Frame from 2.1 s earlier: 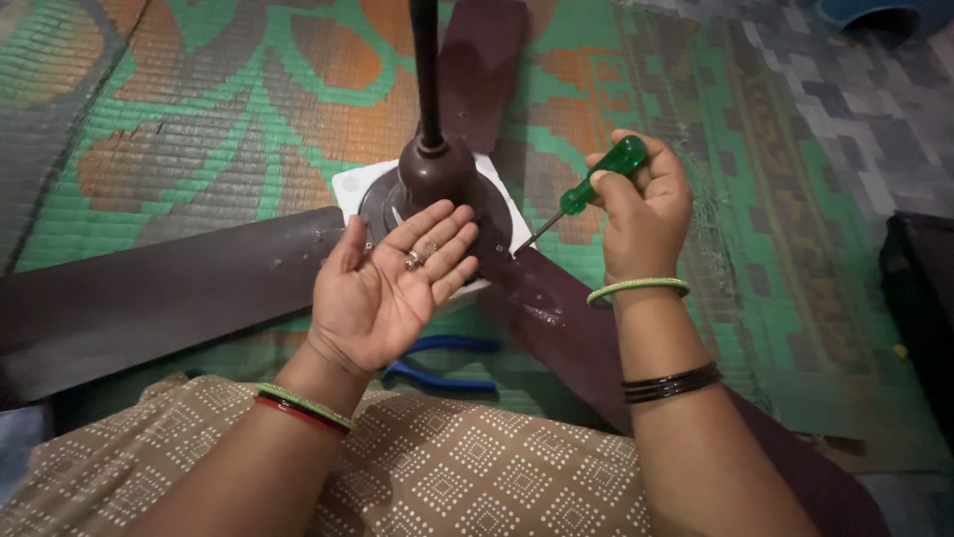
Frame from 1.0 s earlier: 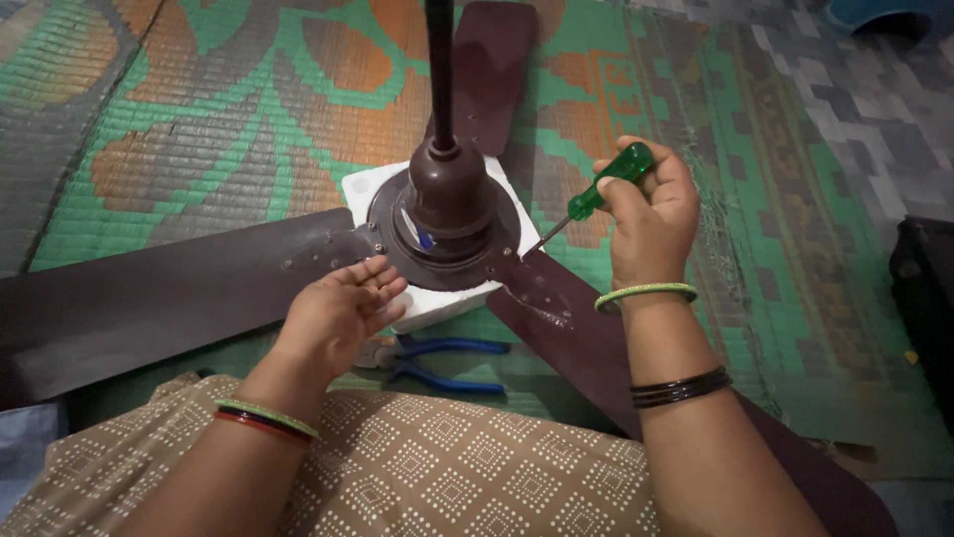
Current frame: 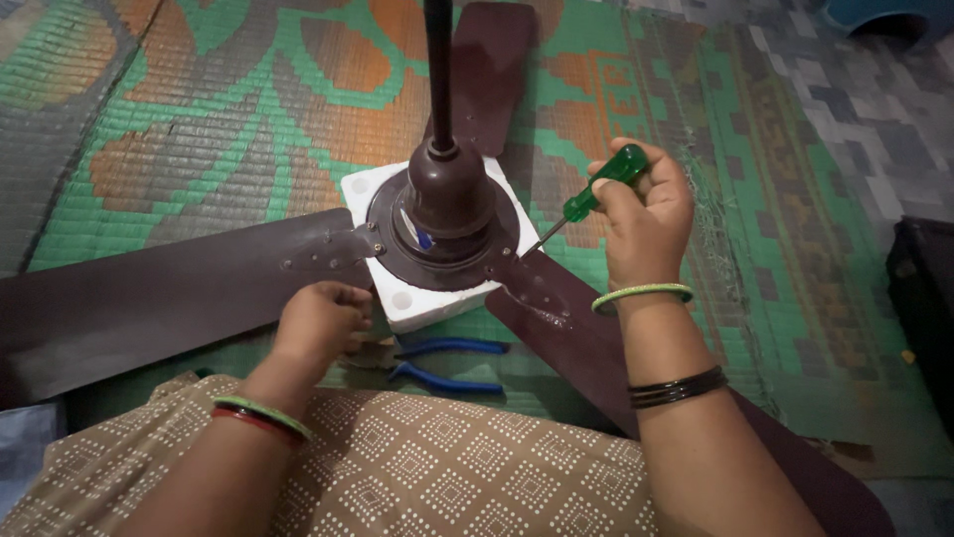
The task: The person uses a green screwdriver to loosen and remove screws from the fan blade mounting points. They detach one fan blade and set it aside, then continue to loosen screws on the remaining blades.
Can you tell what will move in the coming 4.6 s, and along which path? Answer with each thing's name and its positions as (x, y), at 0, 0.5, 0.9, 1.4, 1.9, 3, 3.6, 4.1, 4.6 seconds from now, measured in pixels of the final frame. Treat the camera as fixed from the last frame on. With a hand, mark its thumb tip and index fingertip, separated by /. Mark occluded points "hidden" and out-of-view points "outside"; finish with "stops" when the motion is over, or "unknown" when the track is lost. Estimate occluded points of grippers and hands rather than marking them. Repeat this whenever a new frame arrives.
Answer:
green-handled screwdriver: (589, 198) (587, 199) (584, 197) (580, 201) (581, 198) (581, 198) (574, 195) stops
left hand: (361, 313)/(369, 300) (350, 314)/(361, 305) (360, 307)/(369, 305) (380, 294)/(383, 295) (367, 310)/(381, 300) (460, 275)/(466, 259) (476, 326)/(498, 272) stops
right hand: (603, 183)/(616, 145) (601, 184)/(614, 146) (602, 184)/(613, 146) (594, 186)/(606, 146) (597, 184)/(609, 145) (592, 185)/(607, 146) (578, 191)/(598, 153) (573, 194)/(591, 156) (571, 193)/(588, 155)

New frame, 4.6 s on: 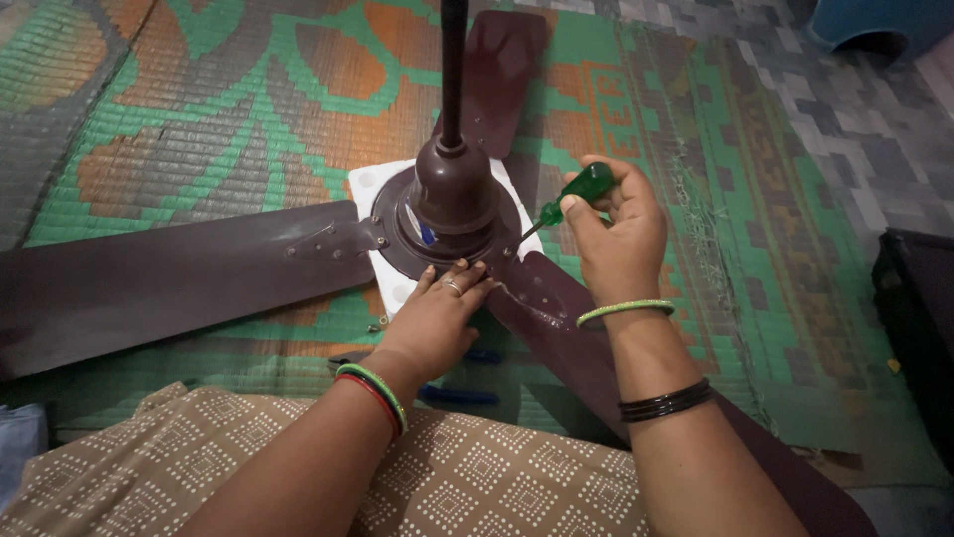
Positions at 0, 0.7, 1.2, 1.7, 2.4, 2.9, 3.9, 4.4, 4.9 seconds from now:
green-handled screwdriver: (562, 204) (563, 202) (551, 199) (545, 197) (556, 181) (561, 181) (560, 180) (543, 183) (561, 182)
left hand: (470, 334)/(494, 281) (468, 333)/(494, 279) (467, 336)/(495, 280) (486, 313)/(492, 264) (554, 177)/(574, 144) (556, 178)/(564, 152) (567, 184)/(550, 157) (544, 176)/(554, 145) (555, 188)/(584, 149)
right hand: (566, 201)/(583, 163) (566, 198)/(583, 161) (550, 200)/(557, 157) (544, 199)/(550, 159) (542, 194)/(538, 177) (544, 197)/(538, 186) (550, 204)/(553, 195) (538, 204)/(535, 181) (544, 204)/(554, 192)

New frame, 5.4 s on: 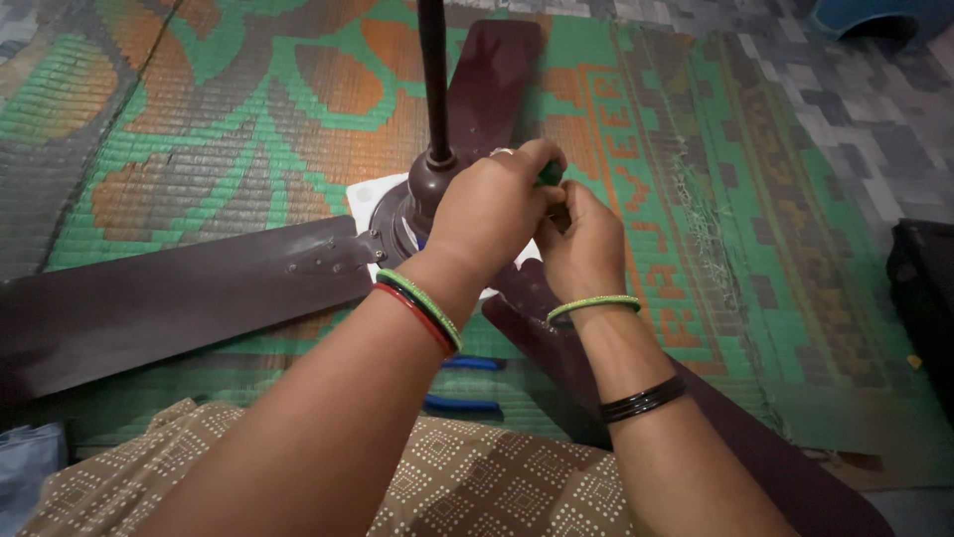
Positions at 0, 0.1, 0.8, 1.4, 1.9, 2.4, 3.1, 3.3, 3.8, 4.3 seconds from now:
left hand: (556, 192)/(547, 165) (556, 192)/(544, 165) (554, 196)/(533, 163) (572, 198)/(534, 159) (551, 190)/(554, 143) (548, 181)/(547, 157) (553, 182)/(530, 151) (554, 183)/(522, 153) (537, 174)/(537, 140) (540, 185)/(538, 151)
right hand: (537, 214)/(538, 206) (538, 215)/(536, 204) (539, 215)/(539, 184) (572, 185)/(568, 201) (532, 202)/(533, 191) (526, 212)/(524, 194) (524, 203)/(551, 181) (524, 202)/(543, 180) (529, 196)/(536, 177) (535, 202)/(526, 179)

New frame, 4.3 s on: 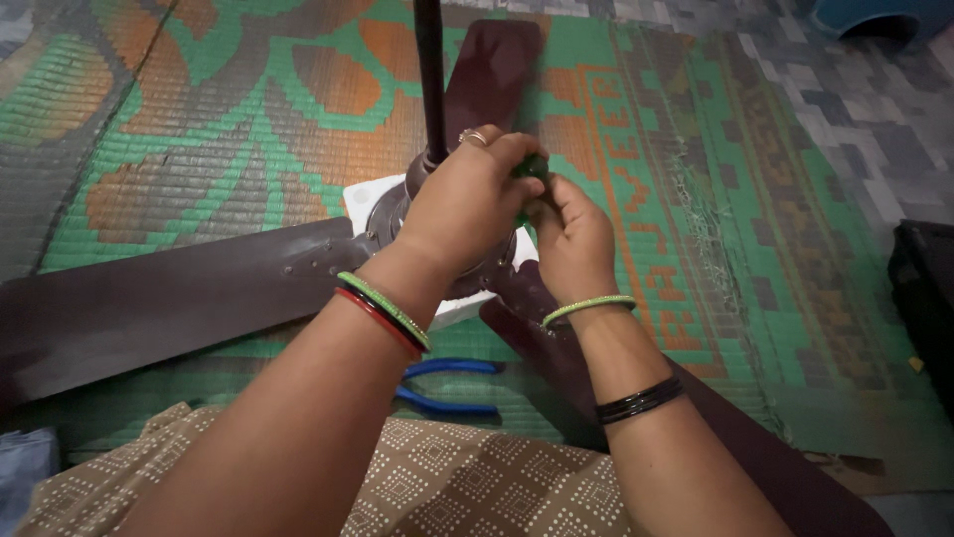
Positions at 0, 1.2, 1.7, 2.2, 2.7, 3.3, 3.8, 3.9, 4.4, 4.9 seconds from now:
left hand: (535, 186)/(534, 152) (542, 187)/(545, 141) (544, 196)/(521, 167) (555, 189)/(507, 158) (554, 187)/(525, 139) (534, 193)/(554, 163) (552, 197)/(538, 161) (555, 197)/(530, 160) (530, 183)/(503, 144) (535, 185)/(540, 153)
right hand: (531, 203)/(521, 180) (530, 197)/(530, 177) (541, 199)/(522, 184) (532, 192)/(537, 185) (556, 174)/(551, 184) (526, 213)/(527, 197) (523, 218)/(519, 202) (519, 218)/(522, 195) (508, 212)/(519, 194) (522, 210)/(522, 192)

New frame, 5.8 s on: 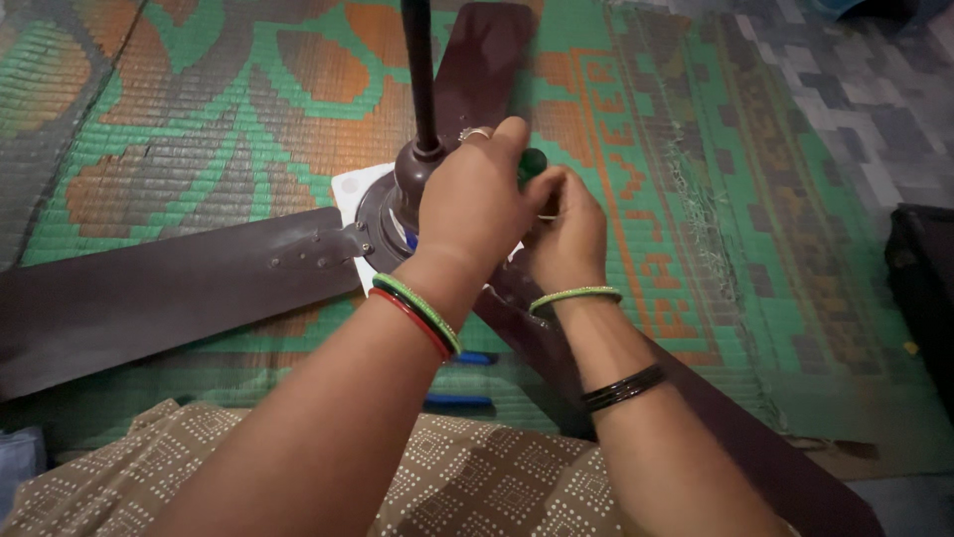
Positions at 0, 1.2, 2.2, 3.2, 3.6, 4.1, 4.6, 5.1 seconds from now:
left hand: (553, 174)/(511, 156) (535, 170)/(517, 129) (563, 183)/(506, 152) (531, 176)/(497, 141) (536, 182)/(544, 143) (532, 176)/(522, 141) (548, 183)/(518, 148) (534, 175)/(534, 136)
right hand: (531, 181)/(535, 193) (517, 200)/(515, 179) (522, 201)/(524, 192) (503, 212)/(513, 196) (511, 202)/(505, 179) (505, 204)/(505, 186) (560, 169)/(541, 172) (519, 182)/(512, 166)

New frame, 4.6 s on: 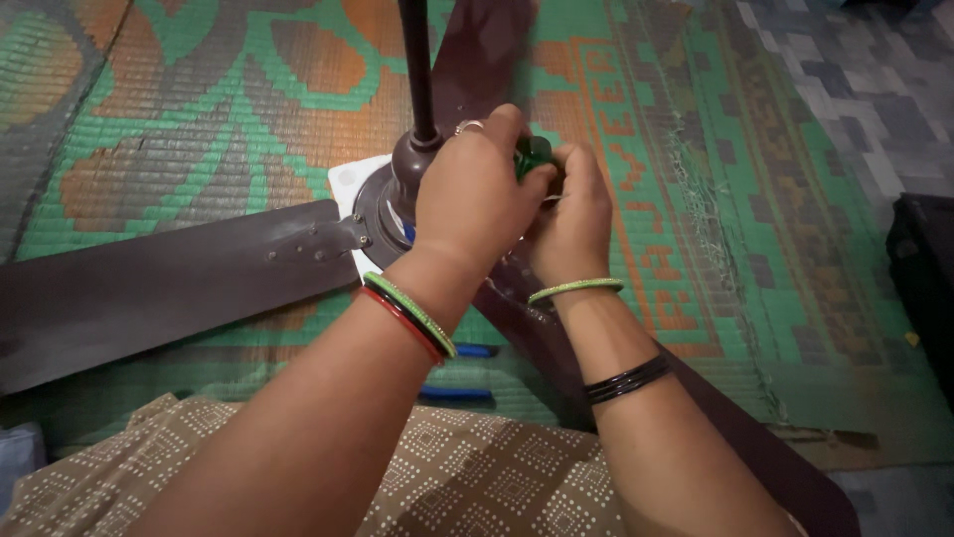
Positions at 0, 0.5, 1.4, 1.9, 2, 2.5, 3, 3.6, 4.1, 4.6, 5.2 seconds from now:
green-handled screwdriver: (532, 164) (532, 160) (526, 177) (524, 170) (532, 158) (518, 177) (453, 201) (422, 225) (423, 227) (413, 225) (397, 243)
left hand: (547, 173)/(517, 137) (533, 165)/(533, 125) (541, 192)/(533, 155) (535, 189)/(529, 166) (532, 188)/(527, 164) (522, 206)/(512, 176) (465, 210)/(462, 188) (434, 227)/(424, 208) (440, 233)/(428, 213) (427, 231)/(415, 209) (411, 244)/(394, 228)
right hand: (560, 159)/(541, 162) (519, 172)/(511, 156) (524, 140)/(558, 135) (524, 160)/(539, 149) (527, 149)/(569, 140) (524, 170)/(543, 156) (522, 242)/(513, 228) (508, 250)/(510, 243) (505, 252)/(507, 248) (502, 254)/(504, 240) (500, 245)/(499, 238)

